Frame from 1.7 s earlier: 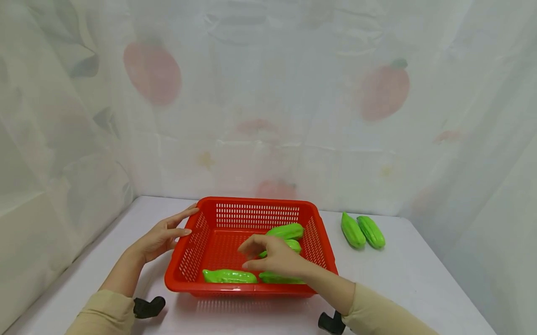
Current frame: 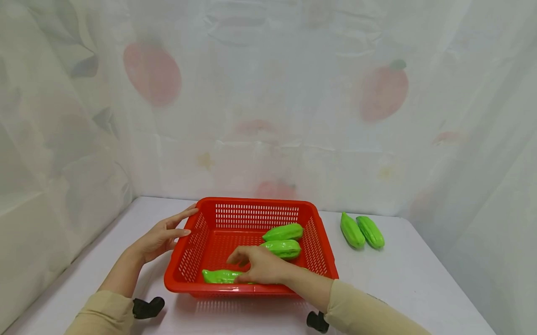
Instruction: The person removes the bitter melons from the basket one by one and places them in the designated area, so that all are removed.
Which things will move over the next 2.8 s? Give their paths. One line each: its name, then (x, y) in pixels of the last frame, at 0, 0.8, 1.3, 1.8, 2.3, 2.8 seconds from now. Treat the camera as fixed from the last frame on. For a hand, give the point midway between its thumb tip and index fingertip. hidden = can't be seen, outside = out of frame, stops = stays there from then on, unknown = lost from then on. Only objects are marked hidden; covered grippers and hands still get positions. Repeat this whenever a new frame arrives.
green bitter melon: (227, 276) (228, 277) (227, 274) (226, 267) (226, 254) (228, 244)
right hand: (224, 275) (229, 277) (227, 277) (226, 269) (226, 257) (227, 248)

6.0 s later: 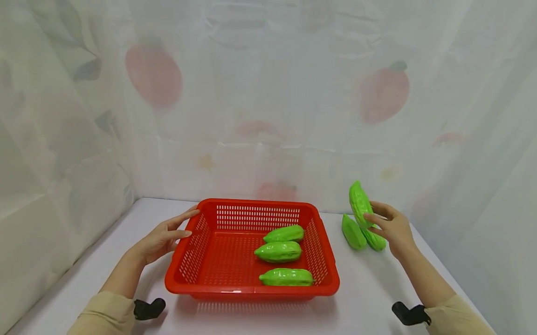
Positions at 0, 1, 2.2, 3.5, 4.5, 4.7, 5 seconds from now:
green bitter melon: (361, 206) (391, 219) (390, 232) stops
right hand: (363, 209) (394, 223) (397, 234) (407, 224) (380, 192) (368, 186) (350, 179)

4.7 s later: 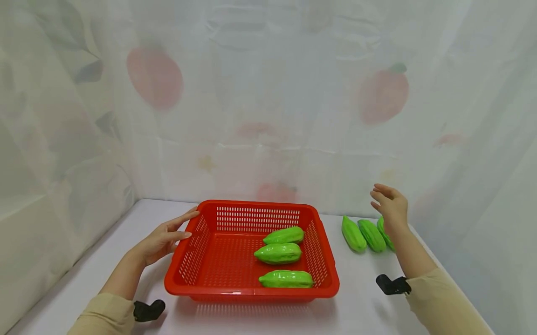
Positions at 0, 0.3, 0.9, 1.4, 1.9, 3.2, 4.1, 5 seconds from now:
right hand: (368, 188) (350, 181) (317, 178) (296, 179) (285, 186) (277, 218) (276, 231) (279, 237)

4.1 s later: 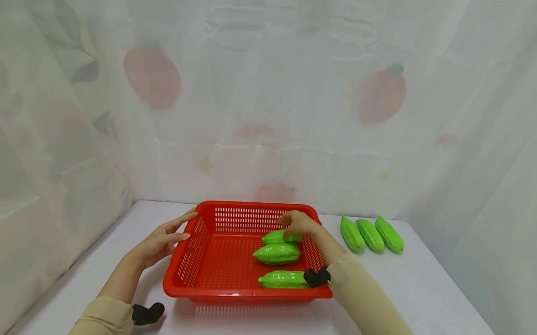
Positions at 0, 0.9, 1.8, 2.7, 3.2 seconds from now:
green bitter melon: (281, 237) (279, 238) (277, 236) (274, 227) (276, 213)
right hand: (275, 231) (278, 238) (277, 235) (273, 226) (272, 214)

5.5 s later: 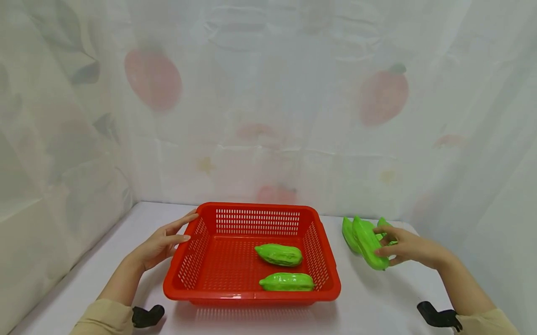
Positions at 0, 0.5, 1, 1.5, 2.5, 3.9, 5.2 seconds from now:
green bitter melon: (370, 244) (376, 255) (378, 264) (378, 272) (379, 279) stops
right hand: (369, 243) (376, 254) (378, 261) (376, 268) (378, 278) (381, 274) (358, 237)

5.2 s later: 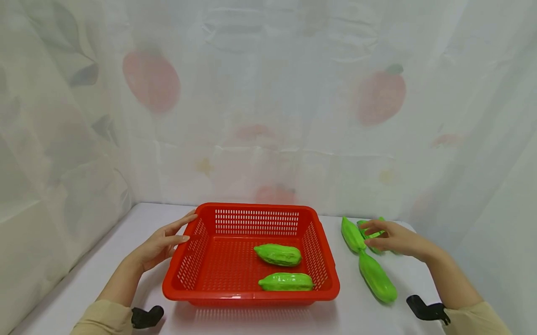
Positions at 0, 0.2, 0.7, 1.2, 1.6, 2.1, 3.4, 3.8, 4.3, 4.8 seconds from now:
right hand: (357, 237) (351, 230) (326, 214) (303, 209) (287, 205) (270, 202) (259, 220) (260, 229) (264, 239) (269, 249)

